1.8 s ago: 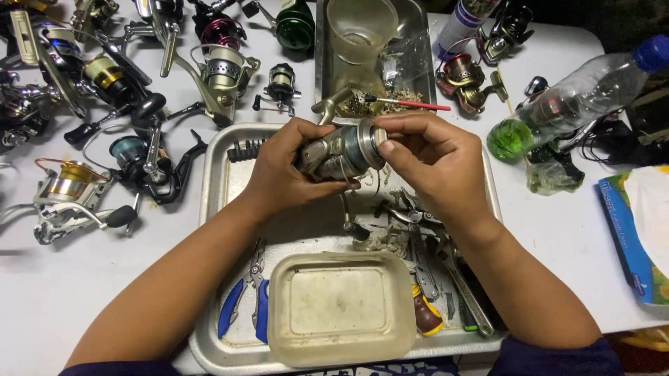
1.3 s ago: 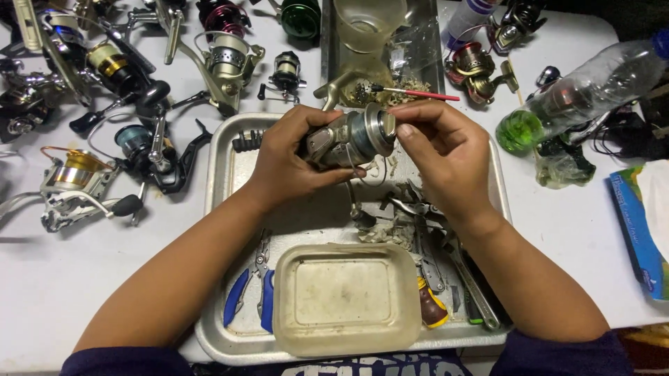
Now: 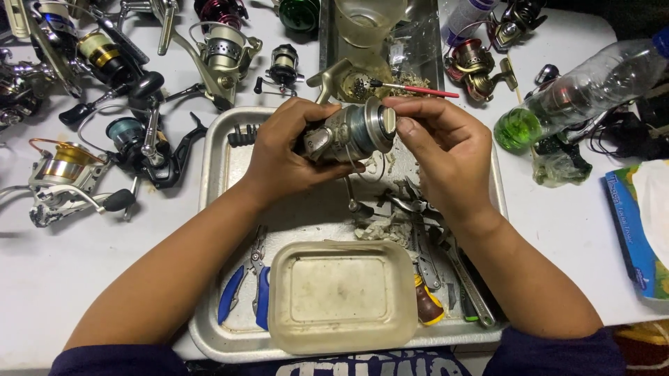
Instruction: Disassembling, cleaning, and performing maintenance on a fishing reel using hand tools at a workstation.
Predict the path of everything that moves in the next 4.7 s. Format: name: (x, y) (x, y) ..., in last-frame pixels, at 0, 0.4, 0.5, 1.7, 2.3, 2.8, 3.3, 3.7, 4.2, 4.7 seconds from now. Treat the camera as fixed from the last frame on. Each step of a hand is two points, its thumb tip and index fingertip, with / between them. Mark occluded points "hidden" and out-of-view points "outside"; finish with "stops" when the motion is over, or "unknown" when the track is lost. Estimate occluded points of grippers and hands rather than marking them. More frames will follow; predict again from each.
silver spinning reel body: (325, 139) (330, 143) (326, 142) (328, 143) (304, 113) (264, 90) (257, 105) (273, 91) (310, 131) (327, 154)
silver spool with blue-grey line: (371, 126) (377, 132) (373, 129) (375, 131) (443, 105) (388, 159) (397, 157) stops
left hand: (354, 167)/(336, 112) (356, 169)/(341, 117) (356, 168)/(337, 114) (358, 170)/(342, 113) (332, 134)/(317, 92) (297, 102)/(255, 72) (282, 95)/(255, 82) (306, 122)/(274, 77) (339, 156)/(327, 104) (356, 172)/(337, 121)
right hand: (401, 124)/(398, 108) (404, 118)/(398, 131) (403, 123)/(400, 101) (363, 155)/(373, 85) (464, 71)/(445, 67) (373, 169)/(377, 136) (329, 288)/(301, 265) (311, 258)/(313, 263) (377, 243)/(382, 242) (360, 162)/(364, 152)

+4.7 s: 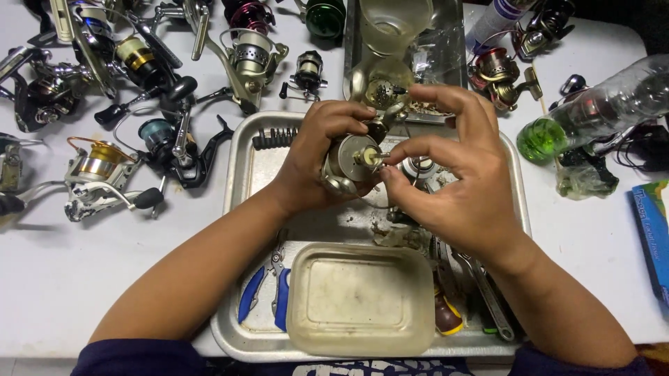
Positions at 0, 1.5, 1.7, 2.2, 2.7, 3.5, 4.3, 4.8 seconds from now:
silver spinning reel body: (352, 160) (359, 155) (344, 134) (306, 94) (306, 99) (330, 131) (341, 147) (343, 147)
long red-handled screwdriver: hidden hidden hidden (456, 232) (469, 238) (583, 229) (522, 188) (499, 182)
steel adjustable wrench: (485, 295) (485, 295) (485, 295) (485, 295) (478, 281) (452, 272) stops
left hand: (380, 179)/(364, 128) (390, 179)/(373, 124) (378, 155)/(364, 110) (325, 104)/(303, 69) (320, 103)/(321, 81) (349, 150)/(349, 117) (363, 166)/(363, 130) (367, 168)/(363, 131)
right hand: (387, 170)/(392, 160) (430, 142)/(425, 130) (498, 136)/(510, 132) (522, 241)/(513, 220) (483, 243)/(494, 238) (601, 240)/(589, 217) (546, 199)/(557, 197) (523, 192)/(535, 192)

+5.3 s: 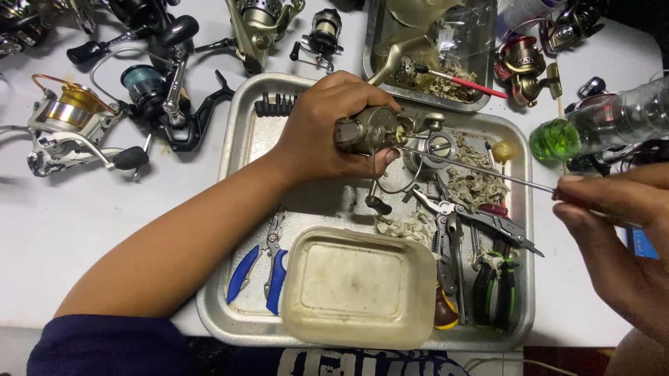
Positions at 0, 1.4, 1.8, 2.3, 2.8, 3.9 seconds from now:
silver spinning reel body: (370, 129) (372, 134) (372, 129) (371, 128) (372, 126) (386, 141)
long red-handled screwdriver: (544, 189) (536, 197) (537, 192) (528, 195) (513, 197) (490, 193)
left hand: (394, 155)/(394, 114) (393, 151)/(397, 112) (392, 148)/(397, 110) (393, 145)/(398, 109) (385, 145)/(397, 107) (406, 160)/(403, 117)
right hand: (565, 205)/(570, 179) (545, 215)/(549, 184) (551, 208)/(554, 182) (537, 202)/(543, 184) (524, 226)/(525, 182) (507, 205)/(498, 189)

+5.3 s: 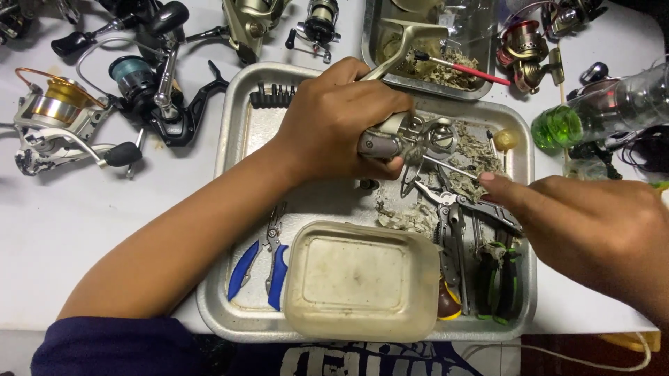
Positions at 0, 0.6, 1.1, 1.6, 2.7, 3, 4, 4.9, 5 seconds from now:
silver spinning reel body: (389, 139) (389, 143) (363, 101) (380, 128) (389, 156) (386, 156) (335, 61) (334, 47) (343, 56)
silver spool with blue-grey line: (439, 139) (439, 139) (439, 139) (439, 139) (439, 139) (439, 139) (439, 139) (451, 135) (483, 108)
long red-handled screwdriver: (479, 179) (474, 189) (506, 200) (473, 256) stops
left hand: (405, 154)/(406, 112) (408, 162)/(406, 113) (395, 133)/(389, 85) (404, 167)/(412, 109) (409, 188)/(421, 139) (409, 184)/(423, 136) (373, 77)/(355, 42) (369, 71)/(336, 31) (376, 83)/(344, 38)
right hand: (506, 203)/(487, 178) (497, 217)/(481, 190) (541, 245)/(518, 204) (480, 261)/(487, 239) (405, 190)/(418, 145) (406, 183)/(419, 149) (555, 167)/(560, 123) (467, 136)/(475, 110) (511, 101)/(515, 83)

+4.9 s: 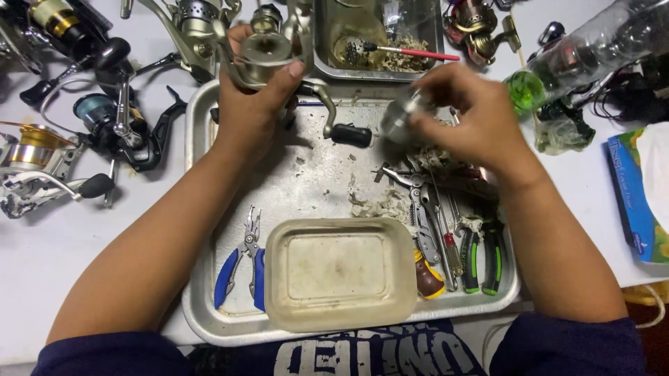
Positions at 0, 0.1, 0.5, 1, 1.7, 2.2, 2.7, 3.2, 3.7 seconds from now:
silver spinning reel body: (267, 54) (276, 61) (321, 105) (339, 128) (360, 143) (361, 133) (358, 134) (344, 130) (332, 123)
silver spool with blue-grey line: (406, 118) (427, 87) (460, 53) (440, 73) (423, 81) (409, 88) (403, 96) (378, 111) (376, 112)
left hand: (302, 71)/(267, 39) (311, 81)/(276, 44) (345, 133)/(323, 89) (360, 150)/(347, 115) (368, 158)/(364, 122) (371, 149)/(367, 106) (372, 150)/(367, 102) (375, 160)/(351, 102) (367, 155)/(351, 91)
right hand: (417, 117)/(421, 90) (447, 75)/(449, 57) (489, 34)/(455, 33) (468, 53)/(439, 49) (451, 63)/(440, 66) (439, 74)/(431, 58) (430, 92)/(432, 59) (394, 120)/(409, 83) (410, 103)/(405, 92)

